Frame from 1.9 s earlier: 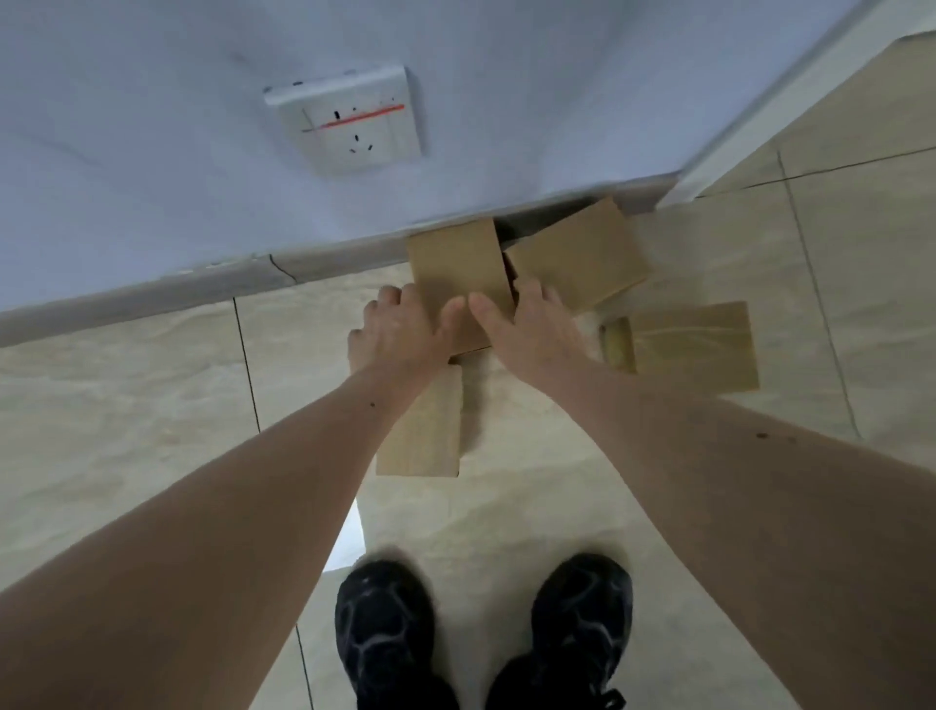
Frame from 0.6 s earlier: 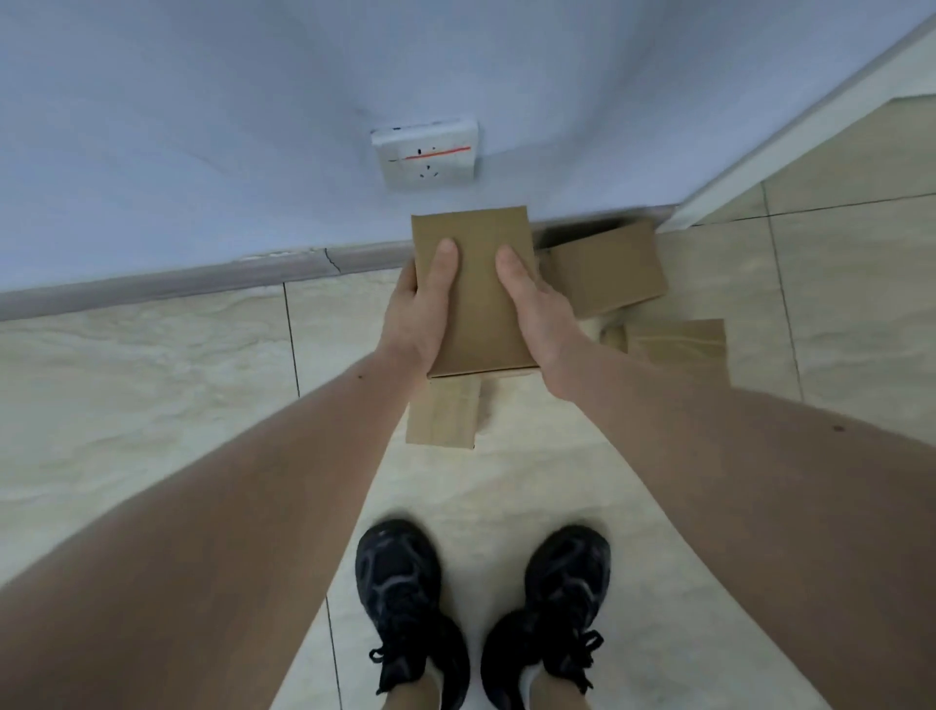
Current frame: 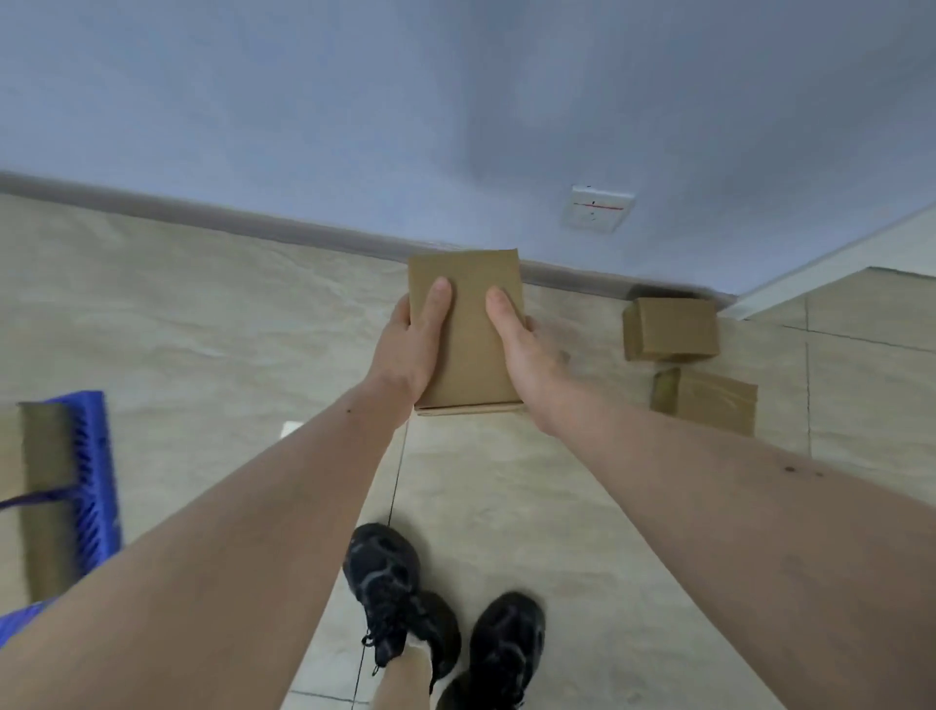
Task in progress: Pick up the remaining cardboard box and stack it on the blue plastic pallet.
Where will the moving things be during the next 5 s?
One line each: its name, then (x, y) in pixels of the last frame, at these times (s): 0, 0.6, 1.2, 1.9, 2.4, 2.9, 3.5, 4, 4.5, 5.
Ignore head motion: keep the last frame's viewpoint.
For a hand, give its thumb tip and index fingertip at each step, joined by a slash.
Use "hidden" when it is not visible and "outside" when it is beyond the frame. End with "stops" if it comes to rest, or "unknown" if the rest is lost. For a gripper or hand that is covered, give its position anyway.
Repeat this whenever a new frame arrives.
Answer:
plain tall cardboard box: (468, 331) (101, 478) outside outside outside outside outside stops
left hand: (443, 276)/(444, 293) outside/(30, 481) outside outside outside outside outside outside outside/(3, 411) (377, 398)/(361, 357)
right hand: (492, 288)/(486, 322) (32, 452)/(88, 472) outside outside outside outside outside outside (92, 475)/(181, 455) (478, 452)/(517, 446)

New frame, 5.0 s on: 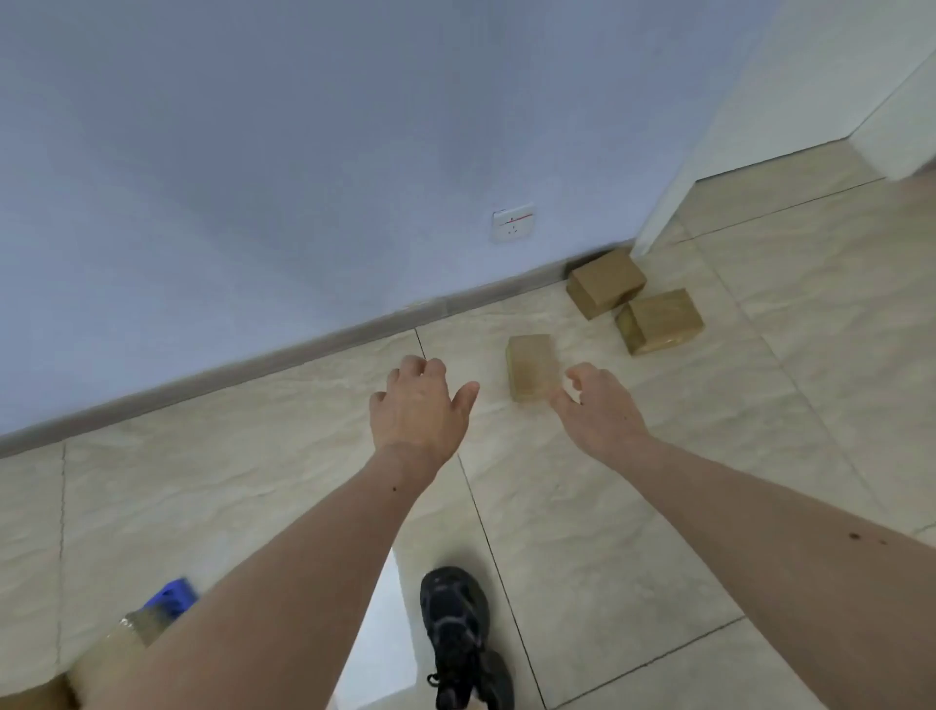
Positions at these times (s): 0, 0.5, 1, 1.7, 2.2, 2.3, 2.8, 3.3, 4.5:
flat taped cardboard box: (660, 321) (660, 321) (660, 321) (657, 338) (646, 358) (643, 358) (643, 331) (622, 293) outside
left hand: (471, 377)/(439, 368) (594, 291)/(564, 290) (660, 286)/(634, 295) (645, 333)/(609, 335) (639, 337)/(605, 344) (638, 336)/(603, 342) (638, 289)/(608, 308) (605, 246)/(597, 277) outside
right hand: (547, 383)/(566, 375) (656, 293)/(671, 296) (700, 270)/(704, 268) (657, 307)/(667, 304) (646, 321)/(653, 333) (642, 320)/(649, 332) (640, 296)/(633, 320) (622, 242)/(615, 280) (190, 696)/(251, 706)

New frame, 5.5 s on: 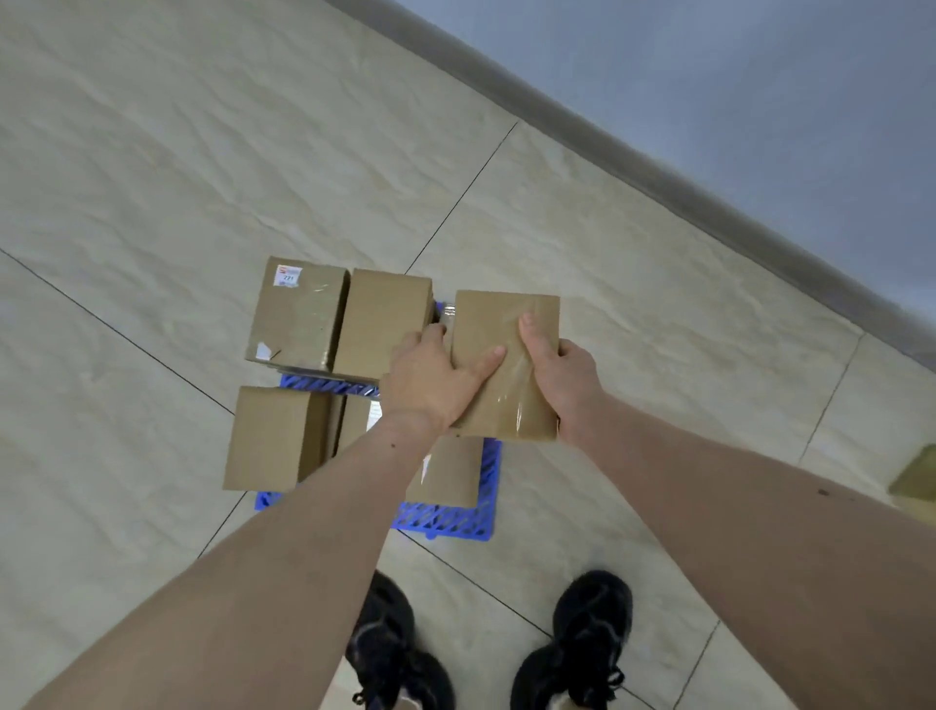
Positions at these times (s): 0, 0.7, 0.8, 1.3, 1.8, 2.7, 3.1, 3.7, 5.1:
flat taped cardboard box: (505, 365) (469, 344) stops
left hand: (507, 346)/(456, 342) (468, 332)/(412, 292) (468, 333)/(412, 293) (501, 303)/(464, 277) (756, 382)/(702, 356) outside outside outside outside
right hand: (516, 309)/(516, 347) (480, 307)/(483, 334) (480, 308)/(483, 333) (534, 298)/(556, 318) (804, 384)/(794, 397) outside outside outside outside

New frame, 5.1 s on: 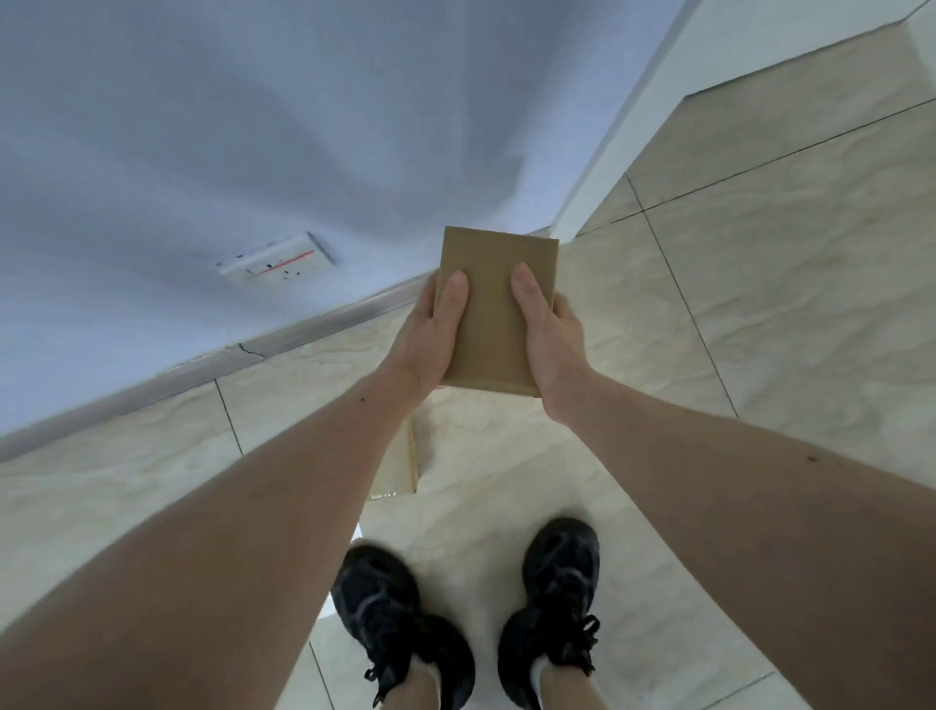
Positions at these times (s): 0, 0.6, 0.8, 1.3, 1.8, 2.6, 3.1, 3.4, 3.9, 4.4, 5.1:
plain brown cardboard box: (494, 310) (286, 535) outside outside outside outside outside outside outside stops
left hand: (460, 271)/(468, 271) (104, 611)/(187, 497) outside outside outside outside outside outside outside outside (75, 640)/(86, 593)
right hand: (514, 268)/(515, 285) (243, 504)/(279, 520) outside outside outside outside outside outside outside outside (227, 595)/(309, 535)

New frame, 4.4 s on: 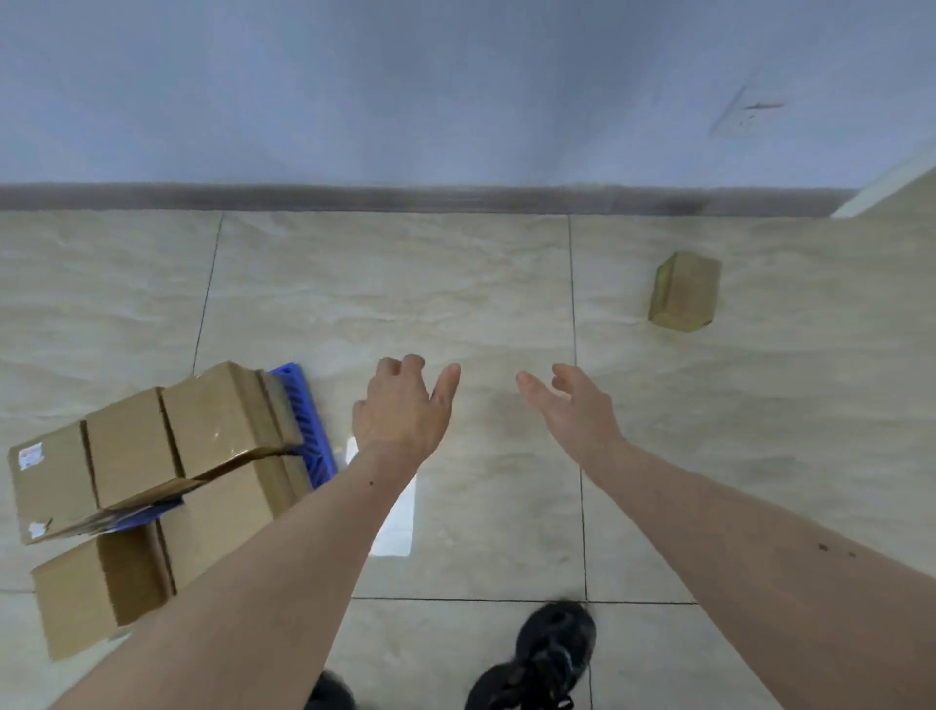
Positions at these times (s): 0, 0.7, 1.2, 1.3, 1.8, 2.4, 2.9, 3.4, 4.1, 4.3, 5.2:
small taped cardboard box: (684, 290) (684, 290) (684, 290) (684, 290) (682, 295) (718, 215) (735, 146) (664, 240) (254, 507) (163, 564) (95, 596)
left hand: (452, 362)/(421, 361) (671, 213)/(632, 219) (696, 245)/(662, 246) (691, 256)/(658, 254) (678, 269)/(653, 262) (725, 167)/(684, 189) (740, 83)/(712, 118) (653, 182)/(631, 205) (165, 482)/(234, 464) (66, 543)/(151, 516) (48, 575)/(61, 576)
right hand: (521, 370)/(551, 362) (755, 223)/(768, 235) (725, 249)/(747, 253) (714, 258)/(738, 261) (703, 270)/(703, 282) (749, 165)/(702, 214) (770, 84)/(721, 150) (680, 180)/(653, 230) (230, 448)/(270, 475) (99, 523)/(201, 519) (86, 576)/(124, 570)

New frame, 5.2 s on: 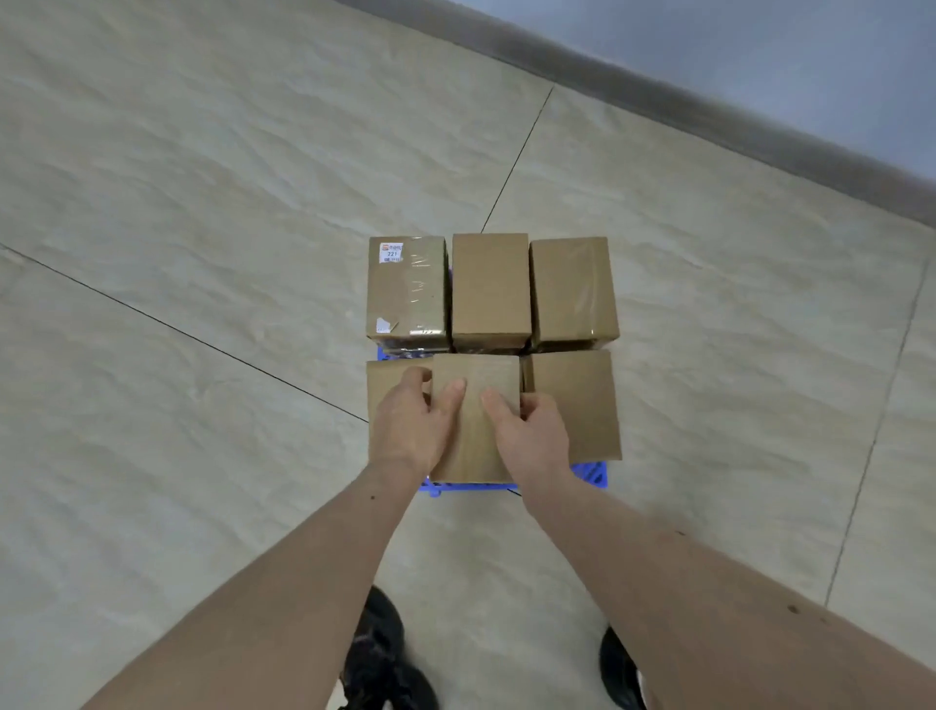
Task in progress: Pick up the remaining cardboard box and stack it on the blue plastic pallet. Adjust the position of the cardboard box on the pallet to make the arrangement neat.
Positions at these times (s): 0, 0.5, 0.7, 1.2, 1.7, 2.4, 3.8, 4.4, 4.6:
small taped cardboard box: (475, 417) (478, 408) (481, 407) (486, 395) (491, 400) (489, 420) stops
left hand: (458, 377)/(439, 382) (467, 379)/(447, 381) (475, 385)/(454, 386) (483, 399)/(458, 389) (483, 361)/(468, 344) (506, 364)/(482, 352) (487, 379)/(488, 362) (426, 388)/(422, 356) (424, 382)/(428, 358)
right hand: (490, 395)/(511, 404) (496, 388)/(518, 389) (500, 385)/(522, 380) (499, 393)/(523, 371) (489, 441)/(507, 370) (493, 457)/(496, 378) (496, 462)/(493, 397) (427, 461)/(421, 399) (429, 460)/(429, 400)

